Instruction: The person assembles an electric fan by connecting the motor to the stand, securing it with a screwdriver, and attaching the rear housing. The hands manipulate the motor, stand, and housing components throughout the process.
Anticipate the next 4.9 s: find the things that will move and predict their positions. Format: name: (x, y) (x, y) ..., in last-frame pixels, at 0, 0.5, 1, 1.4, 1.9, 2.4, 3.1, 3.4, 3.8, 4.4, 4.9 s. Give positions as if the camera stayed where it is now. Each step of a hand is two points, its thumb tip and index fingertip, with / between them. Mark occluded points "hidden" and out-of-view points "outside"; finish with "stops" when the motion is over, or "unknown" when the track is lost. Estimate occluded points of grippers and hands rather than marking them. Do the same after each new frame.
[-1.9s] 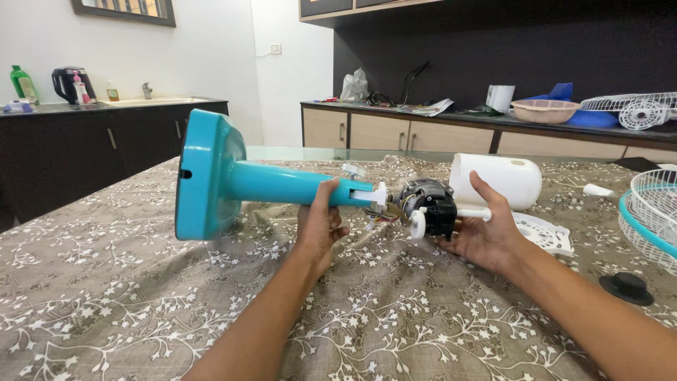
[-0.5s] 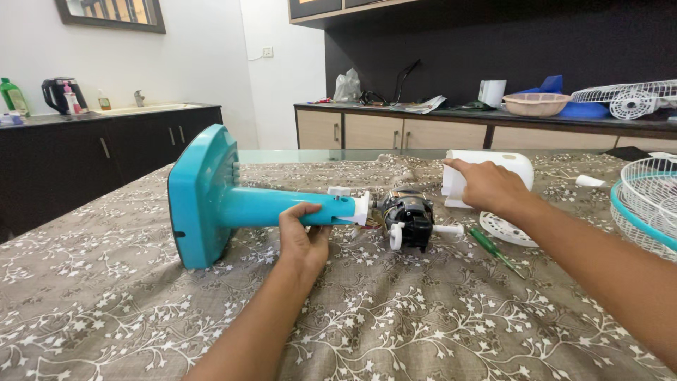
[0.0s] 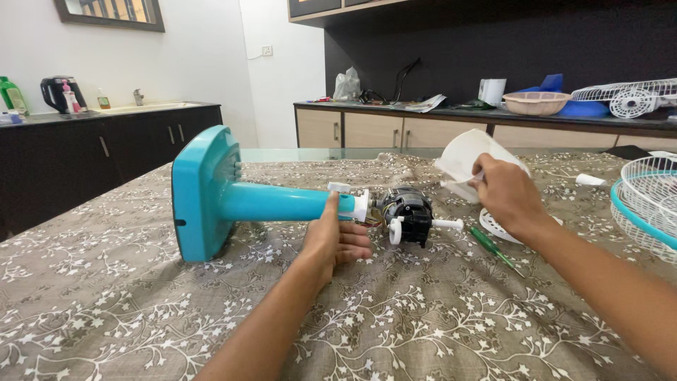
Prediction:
white vented motor housing: (479, 164) (460, 120) (407, 161) (419, 173) (493, 165) (474, 177) (527, 209) (497, 219) (468, 230) (469, 237) (467, 247)
left hand: (334, 195)/(363, 230) (385, 205)/(369, 195) (406, 218)/(357, 163) (377, 194)/(368, 180) (356, 196)/(357, 255) (365, 209)/(368, 243) (402, 234)/(381, 233) (402, 236)/(384, 239) (398, 231)/(386, 240) (439, 276)/(416, 232) (419, 271)/(411, 230)
right hand: (470, 177)/(476, 173) (501, 139)/(506, 140) (471, 153)/(471, 141) (457, 166)/(448, 145) (548, 145)/(487, 154) (523, 146)/(472, 168) (522, 162)/(493, 192) (501, 168)/(489, 200) (489, 174)/(489, 234) (502, 180)/(492, 235) (514, 195)/(489, 211)

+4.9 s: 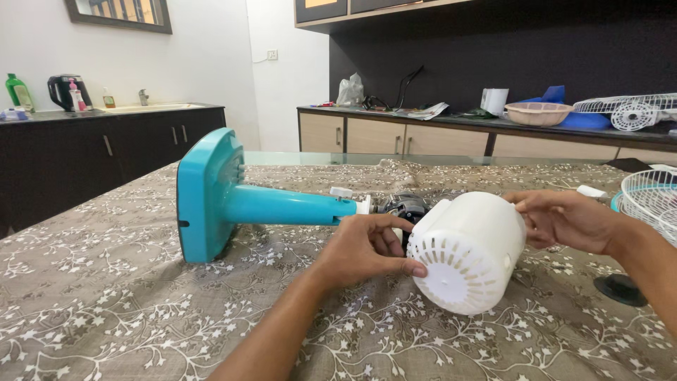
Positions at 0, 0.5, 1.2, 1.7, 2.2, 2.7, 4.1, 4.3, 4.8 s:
teal fan stand with attached motor: (270, 205) (270, 205) (268, 206) (273, 187) stops
white vented motor housing: (467, 251) (463, 254) (462, 252) (457, 241) (448, 223) (451, 210) (445, 192) (443, 192) (456, 199)
left hand: (419, 275)/(412, 233) (380, 221)/(350, 232) (382, 203)/(387, 233) (374, 200)/(387, 220) (363, 194)/(400, 209) (374, 200)/(405, 206) (373, 203)/(384, 213) (367, 200)/(383, 217) (364, 198)/(384, 217)
right hand: (515, 200)/(489, 216) (509, 224)/(493, 234) (505, 216)/(502, 234) (509, 217)/(511, 238) (503, 202)/(508, 228) (515, 186)/(487, 203) (508, 170)/(489, 192) (509, 168)/(490, 192) (512, 177)/(497, 199)

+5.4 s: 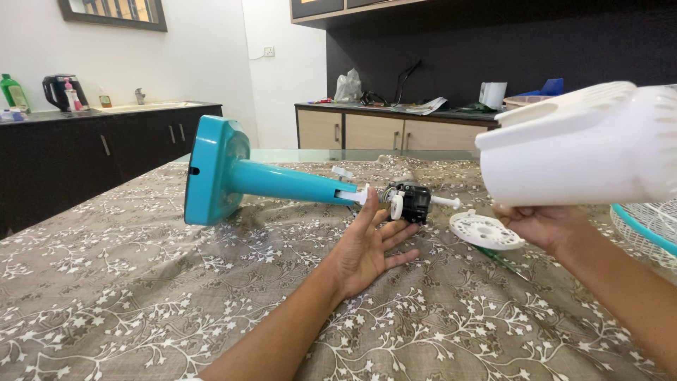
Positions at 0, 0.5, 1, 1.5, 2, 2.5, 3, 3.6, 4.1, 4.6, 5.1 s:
teal fan stand with attached motor: (273, 182) (275, 181) (275, 181) (276, 182) (278, 182) (275, 182) (275, 184) (272, 201) (271, 199) (245, 195) (230, 195)
white vented motor housing: (577, 146) (475, 187) (425, 189) (412, 201) (415, 197) (422, 199) (422, 239) (419, 254) (418, 257) (406, 242) (407, 235)
left hand: (367, 194)/(384, 213) (369, 193)/(385, 213) (356, 188)/(398, 204) (337, 188)/(402, 201) (331, 186)/(397, 196) (353, 187)/(397, 200) (379, 191)/(418, 211) (344, 200)/(350, 226) (338, 191)/(350, 202) (313, 169)/(325, 176) (322, 164)/(324, 159)
right hand: (526, 165)/(529, 179) (484, 186)/(470, 192) (478, 155)/(452, 185) (460, 168)/(445, 189) (460, 161)/(451, 177) (464, 162)/(443, 181) (446, 180)/(434, 196) (437, 190)/(431, 205) (434, 190)/(430, 206) (434, 177)/(421, 194) (445, 182)/(427, 190)

